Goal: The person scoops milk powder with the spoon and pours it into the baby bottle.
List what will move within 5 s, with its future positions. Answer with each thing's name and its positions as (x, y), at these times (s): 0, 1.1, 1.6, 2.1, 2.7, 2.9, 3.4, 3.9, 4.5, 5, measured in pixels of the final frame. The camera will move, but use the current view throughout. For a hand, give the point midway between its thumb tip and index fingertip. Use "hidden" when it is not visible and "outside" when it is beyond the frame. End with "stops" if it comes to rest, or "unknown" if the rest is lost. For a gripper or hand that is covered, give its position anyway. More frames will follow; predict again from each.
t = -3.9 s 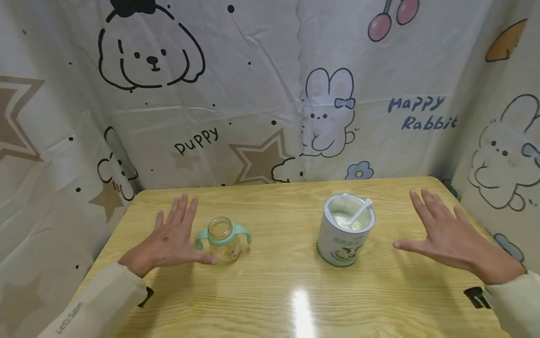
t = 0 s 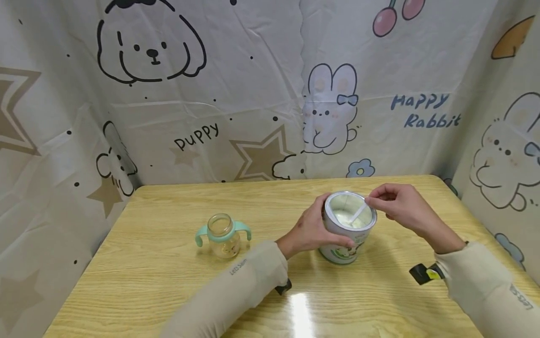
white plastic measuring spoon: (359, 213) (353, 210) (362, 209) (365, 208) (365, 205) (365, 201) (361, 193) (353, 188) (341, 187) (329, 187)
left hand: (343, 214) (342, 215) (342, 215) (342, 216) (340, 214) (333, 211) (318, 209) (301, 207) (283, 203) (272, 199)
right hand: (363, 199) (362, 199) (377, 197) (380, 197) (381, 194) (383, 190) (382, 182) (373, 178) (360, 176) (350, 177)

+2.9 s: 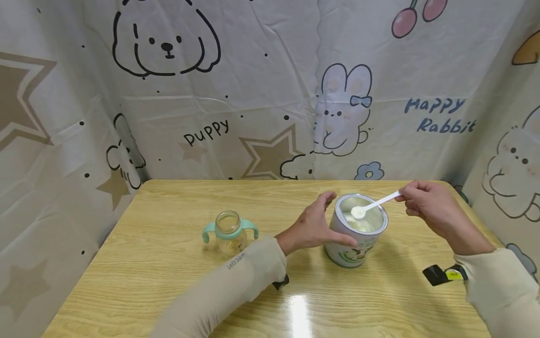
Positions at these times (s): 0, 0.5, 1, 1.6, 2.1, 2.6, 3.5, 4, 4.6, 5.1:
white plastic measuring spoon: (376, 204) (373, 196) (366, 190) (353, 189) (341, 189) (328, 187) (305, 186) (294, 187) (283, 188) (272, 191)
left hand: (343, 213) (328, 211) (311, 208) (293, 203) (283, 199) (269, 198) (242, 200) (233, 207) (230, 211) (233, 215)
right hand: (396, 193) (395, 186) (386, 181) (374, 179) (363, 179) (352, 178) (328, 178) (317, 178) (307, 178) (294, 181)

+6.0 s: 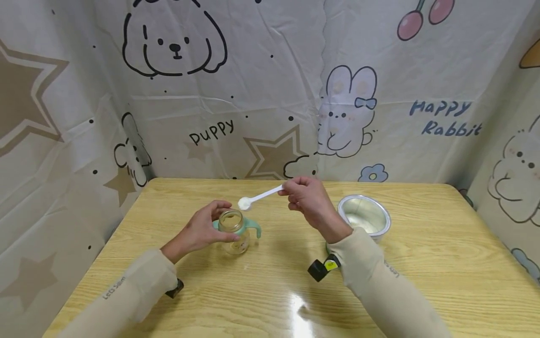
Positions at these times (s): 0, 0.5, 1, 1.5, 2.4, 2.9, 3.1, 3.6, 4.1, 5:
white plastic measuring spoon: (262, 196) (253, 199) (248, 207) (246, 212) (244, 213) (248, 209) (250, 204) (267, 197) (289, 193) (335, 191)
left hand: (236, 220) (237, 222) (237, 222) (237, 222) (236, 222) (237, 221) (238, 219) (243, 213) (255, 207) (287, 210)
right hand: (284, 188) (277, 191) (269, 198) (264, 199) (263, 206) (267, 199) (269, 194) (287, 185) (310, 181) (355, 180)

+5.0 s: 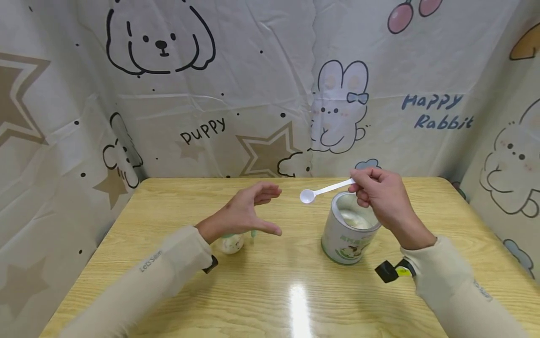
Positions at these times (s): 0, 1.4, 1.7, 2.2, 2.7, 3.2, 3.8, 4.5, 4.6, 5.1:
white plastic measuring spoon: (327, 189) (372, 194) (373, 200) (366, 207) (363, 214) (350, 206) (360, 202) (371, 207) (373, 207) (377, 200)
left hand: (280, 208) (327, 214) (335, 215) (346, 215) (346, 214) (346, 215) (346, 215) (345, 214) (345, 214) (331, 208)
right hand: (347, 176) (391, 181) (389, 185) (382, 196) (373, 200) (358, 196) (376, 189) (390, 197) (391, 196) (396, 190)

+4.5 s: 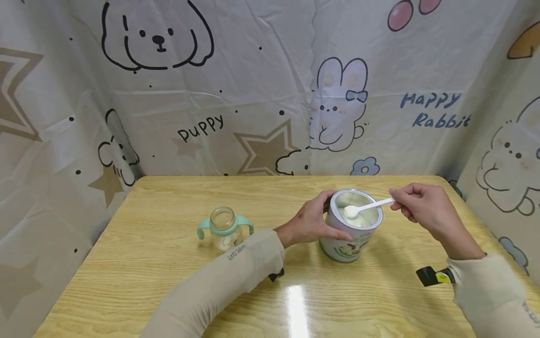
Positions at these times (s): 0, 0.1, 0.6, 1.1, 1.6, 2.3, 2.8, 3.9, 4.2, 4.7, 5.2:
white plastic measuring spoon: (370, 206) (371, 205) (376, 198) (372, 192) (362, 188) (345, 184) (330, 182) (302, 185) (295, 185) (281, 188) (271, 190)
left hand: (344, 212) (344, 212) (330, 206) (318, 202) (303, 199) (285, 192) (270, 191) (245, 201) (239, 203) (233, 208) (232, 212)
right hand: (389, 195) (390, 195) (394, 189) (391, 185) (382, 180) (364, 175) (350, 173) (322, 175) (315, 175) (301, 177) (291, 181)

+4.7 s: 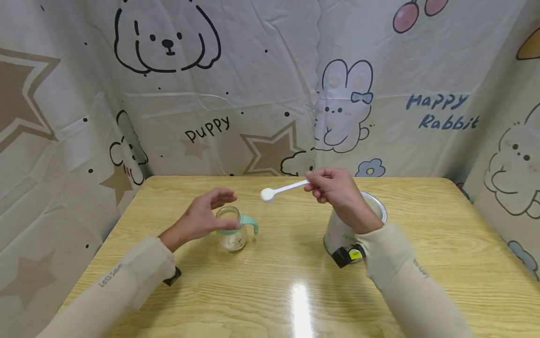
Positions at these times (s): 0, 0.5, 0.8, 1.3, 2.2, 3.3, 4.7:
white plastic measuring spoon: (285, 189) (275, 190) (269, 193) (258, 197) (245, 205) (240, 212) (283, 194)
left hand: (238, 207) (237, 212) (236, 215) (236, 217) (236, 217) (235, 218) (255, 201)
right hand: (305, 178) (295, 181) (289, 184) (278, 188) (263, 195) (258, 209) (301, 183)

